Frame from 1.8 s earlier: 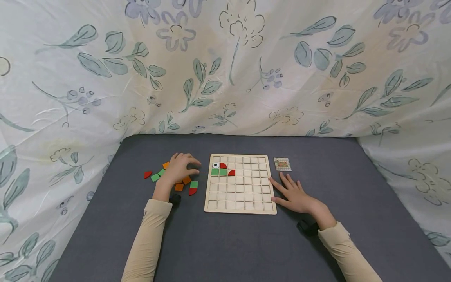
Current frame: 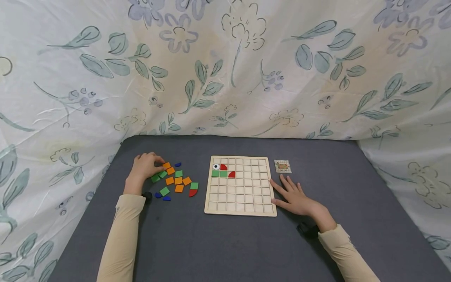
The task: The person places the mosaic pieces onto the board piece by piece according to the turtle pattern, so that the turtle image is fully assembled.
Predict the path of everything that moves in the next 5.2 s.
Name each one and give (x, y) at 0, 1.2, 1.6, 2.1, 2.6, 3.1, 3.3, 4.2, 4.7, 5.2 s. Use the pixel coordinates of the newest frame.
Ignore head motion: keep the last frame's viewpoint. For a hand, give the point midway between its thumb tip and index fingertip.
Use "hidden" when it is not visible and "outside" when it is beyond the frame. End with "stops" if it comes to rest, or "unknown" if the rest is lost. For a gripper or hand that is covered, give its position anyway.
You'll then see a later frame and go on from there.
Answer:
orange square tile: (166, 165) (179, 162) (186, 165) (199, 167) (211, 170) (222, 175) (225, 177) (231, 181) stops
left hand: (165, 167) (178, 164) (186, 167) (198, 170) (211, 172) (222, 177) (226, 179) (231, 183) (231, 182) (215, 177)

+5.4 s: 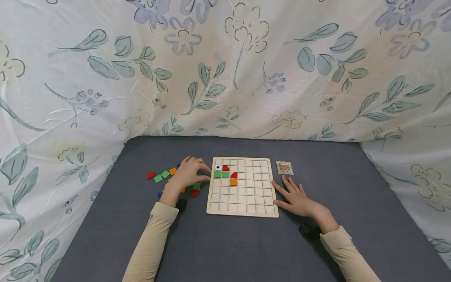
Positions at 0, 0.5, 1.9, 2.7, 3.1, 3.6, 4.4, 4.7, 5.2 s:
green square tile: (197, 186) (197, 186) (199, 184) (203, 180) (212, 181) (222, 181) stops
left hand: (211, 177) (200, 183) (199, 186) (203, 181) (213, 182) (223, 182) (227, 182) (226, 182) (212, 178)

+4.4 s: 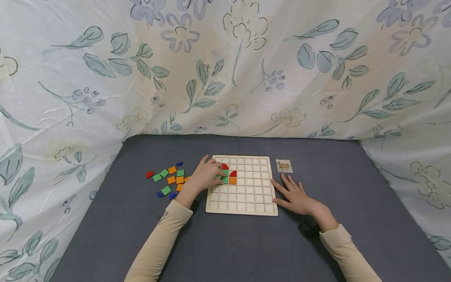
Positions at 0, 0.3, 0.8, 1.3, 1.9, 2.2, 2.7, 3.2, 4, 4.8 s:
green square tile: (180, 173) (180, 173) (180, 173) (180, 173) (180, 173) (180, 173) (182, 172) (195, 170) (217, 171) (232, 172)
left hand: (226, 181) (226, 181) (211, 177) (193, 174) (182, 174) (182, 175) (183, 174) (195, 172) (218, 173) (234, 174)

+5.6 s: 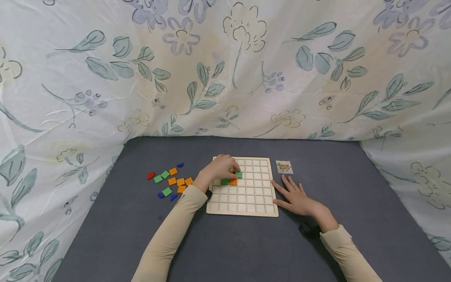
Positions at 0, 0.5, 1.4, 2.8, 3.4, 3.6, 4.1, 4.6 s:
orange square tile: (189, 181) (189, 181) (189, 181) (189, 181) (189, 181) (189, 181) (193, 179) (204, 182)
left hand: (241, 175) (243, 176) (242, 176) (199, 178) (192, 182) (192, 182) (195, 180) (207, 182)

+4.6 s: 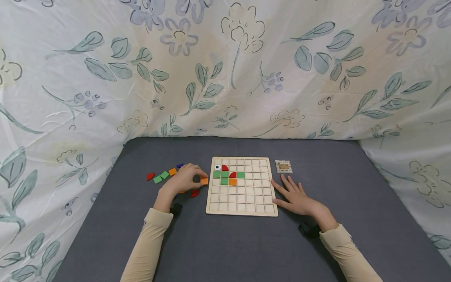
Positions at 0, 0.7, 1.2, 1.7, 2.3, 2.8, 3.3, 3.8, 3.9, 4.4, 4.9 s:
orange square tile: (204, 182) (224, 180) (235, 182) (240, 182) stops
left hand: (206, 182) (228, 181) (238, 183) (243, 183) (241, 182) (228, 181) (210, 181) (189, 181) (187, 181) (182, 183) (181, 184)

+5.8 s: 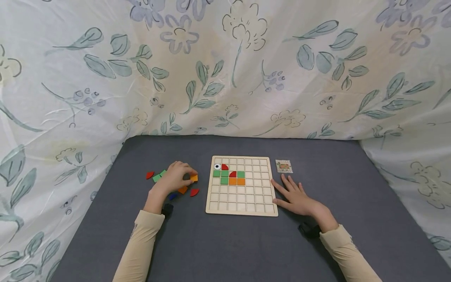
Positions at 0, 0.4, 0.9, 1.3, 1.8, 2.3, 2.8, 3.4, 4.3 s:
orange square tile: (194, 179) (214, 178) (230, 176) (239, 175) (248, 175) stops
left hand: (197, 179) (217, 180) (233, 178) (243, 176) (252, 176) (252, 177) (247, 177) (228, 178) (196, 185)

